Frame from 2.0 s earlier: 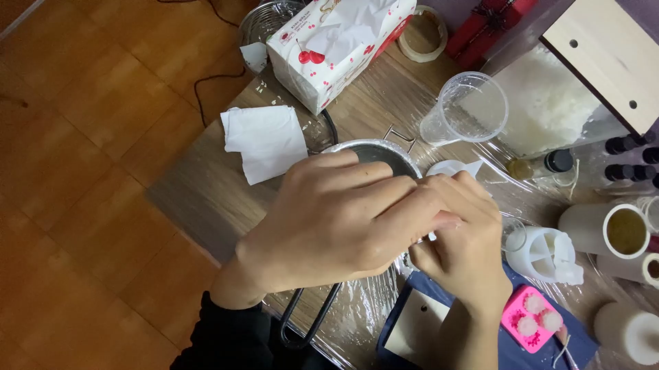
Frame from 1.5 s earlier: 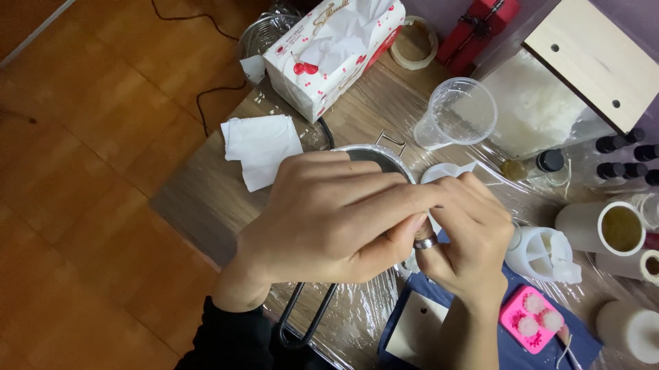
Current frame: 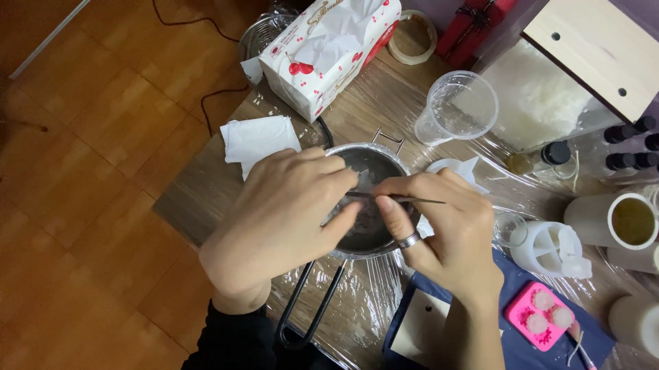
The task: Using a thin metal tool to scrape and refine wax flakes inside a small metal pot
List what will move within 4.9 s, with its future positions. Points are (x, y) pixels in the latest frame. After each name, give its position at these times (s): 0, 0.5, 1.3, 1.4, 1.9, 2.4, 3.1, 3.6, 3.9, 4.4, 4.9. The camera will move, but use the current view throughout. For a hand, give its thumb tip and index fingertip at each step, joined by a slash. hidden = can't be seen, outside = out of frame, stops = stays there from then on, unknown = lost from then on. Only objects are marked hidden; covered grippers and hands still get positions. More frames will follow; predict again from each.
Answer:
thin metal tool: (389, 196) (389, 198) (393, 195) (395, 198) (393, 200) (380, 209) (391, 214) (402, 220) (403, 222) (421, 207) (430, 193)
left hand: (357, 203)/(341, 206) (340, 181)/(330, 207) (358, 182)/(355, 178) (356, 185)/(359, 176) (354, 182)/(362, 171) (351, 183)/(363, 169) (358, 180)/(364, 167) (361, 185)/(361, 172) (361, 189)/(360, 174) (363, 192)/(361, 172) (365, 193)/(364, 167)
right hand: (383, 198)/(380, 198) (379, 200)/(372, 197) (381, 193)/(375, 193) (383, 198)/(376, 194) (379, 198)/(372, 195) (363, 215)/(366, 208) (372, 214)/(372, 211) (384, 224)/(384, 225) (388, 225)/(383, 225) (409, 207)/(401, 208) (419, 190)/(413, 195)

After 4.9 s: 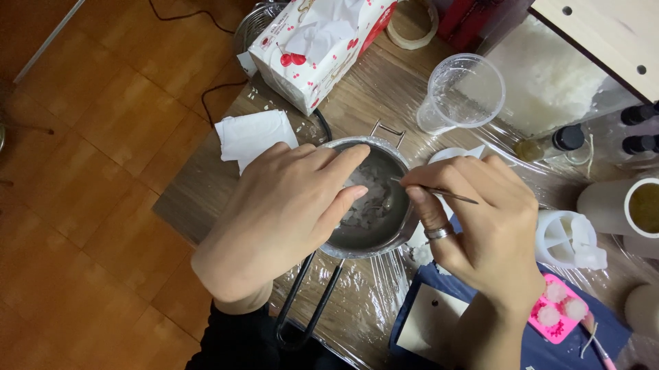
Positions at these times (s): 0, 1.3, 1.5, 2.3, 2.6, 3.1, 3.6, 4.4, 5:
thin metal tool: (428, 189) (438, 199) (433, 196) (427, 209) (406, 220) (393, 210) (405, 215) (421, 204) (388, 214)
left hand: (360, 190)/(359, 163) (350, 157)/(330, 164) (349, 156)/(332, 161) (351, 154)/(337, 156) (351, 151)/(336, 158) (337, 162)/(337, 138) (325, 127)/(330, 140) (308, 158)/(342, 158) (351, 161)/(297, 188)
right hand: (417, 186)/(411, 191) (459, 198)/(427, 205) (449, 196)/(421, 202) (445, 208)/(416, 210) (407, 218)/(390, 214) (413, 208)/(391, 209) (420, 213)/(398, 212) (420, 205)/(410, 205) (410, 215)/(390, 213)

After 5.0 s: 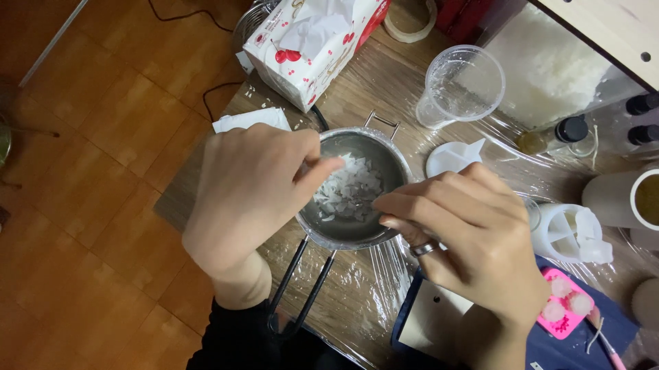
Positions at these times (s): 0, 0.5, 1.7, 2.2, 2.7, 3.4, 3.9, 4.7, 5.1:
thin metal tool: (381, 211) (374, 211) (357, 197) (357, 190) (375, 186) (373, 204) (366, 193) (350, 204) (353, 192)
left hand: (346, 157)/(291, 186) (337, 146)/(314, 171) (316, 141)/(303, 148) stops
right hand: (403, 211)/(384, 209) (418, 215)/(376, 208) (411, 212)/(361, 209) (416, 213)/(362, 206) (434, 206)/(381, 202) (391, 218)/(375, 209) (387, 203)/(371, 206) (391, 216)/(358, 217) (399, 203)/(357, 206)

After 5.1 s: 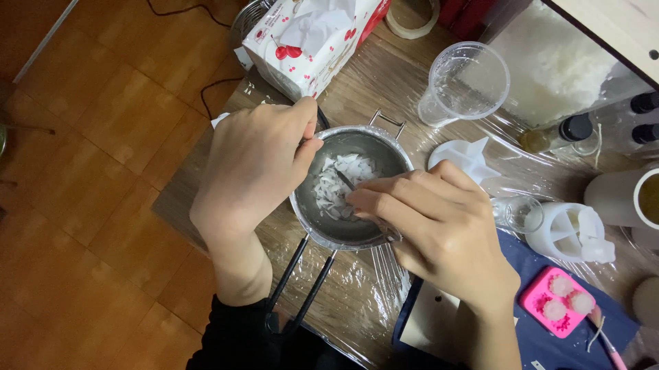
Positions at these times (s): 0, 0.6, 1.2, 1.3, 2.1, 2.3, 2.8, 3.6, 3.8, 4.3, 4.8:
thin metal tool: (355, 190) (361, 190) (351, 215) (355, 212) (380, 202) (395, 202) (384, 208) (387, 205) (387, 209) (370, 206) (378, 207)
right hand: (402, 201)/(359, 205) (404, 205)/(370, 211) (366, 241)/(357, 222) (377, 237)/(362, 223) (432, 194)/(387, 198) (417, 193)/(403, 204) (398, 208)/(395, 209) (400, 206)/(395, 208) (402, 221)/(401, 218) (388, 205)/(376, 213) (395, 210)/(383, 217)

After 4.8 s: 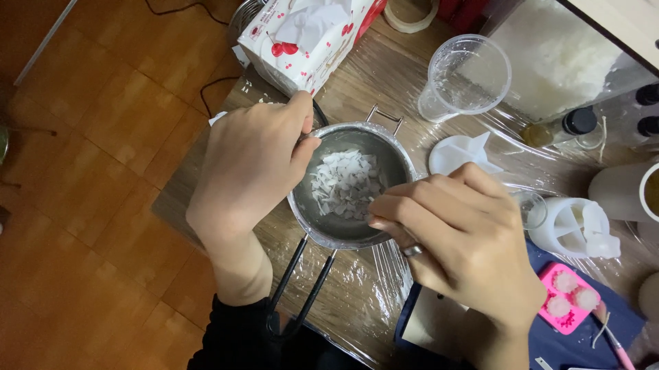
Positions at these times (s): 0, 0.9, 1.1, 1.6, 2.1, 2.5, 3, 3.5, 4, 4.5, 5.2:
thin metal tool: (375, 207) (372, 205) (374, 206) (359, 221) (349, 207) (358, 181) (376, 193) (365, 198) (351, 209) (358, 210) (387, 220)
right hand: (392, 209)/(380, 216) (388, 201)/(380, 211) (387, 202)/(383, 212) (384, 235)/(364, 225) (386, 230)/(357, 216) (406, 192)/(367, 202) (435, 212)/(390, 205) (410, 198)/(384, 207) (385, 262)/(360, 226) (389, 230)/(362, 223) (425, 233)/(396, 233)

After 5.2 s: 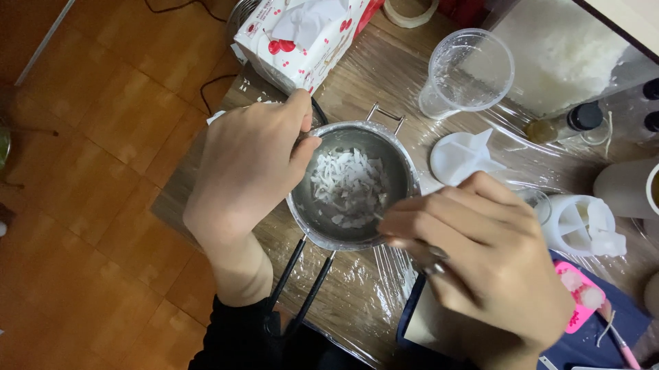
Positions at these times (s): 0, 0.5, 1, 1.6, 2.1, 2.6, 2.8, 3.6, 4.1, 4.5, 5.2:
thin metal tool: (384, 222) (403, 199) (406, 197) (379, 214) (380, 204) (387, 201) (381, 201) (376, 196) (401, 197) (408, 214) (398, 231)
left hand: (313, 134)/(300, 136) (313, 138)/(297, 137) (314, 134)/(300, 135) (316, 136)/(299, 137) (311, 125)/(296, 139) (315, 133)/(300, 139) (313, 134)/(299, 138) (302, 129)/(294, 161) (322, 157)/(307, 188) (316, 157)/(299, 184) (303, 146)/(293, 181)
right hand: (422, 236)/(393, 234) (449, 205)/(407, 219) (446, 199)/(413, 208) (389, 218)/(381, 220) (410, 203)/(390, 212) (404, 204)/(391, 207) (409, 201)/(387, 212) (443, 212)/(387, 207) (449, 211)/(403, 221) (451, 265)/(414, 242) (461, 307)/(400, 256)

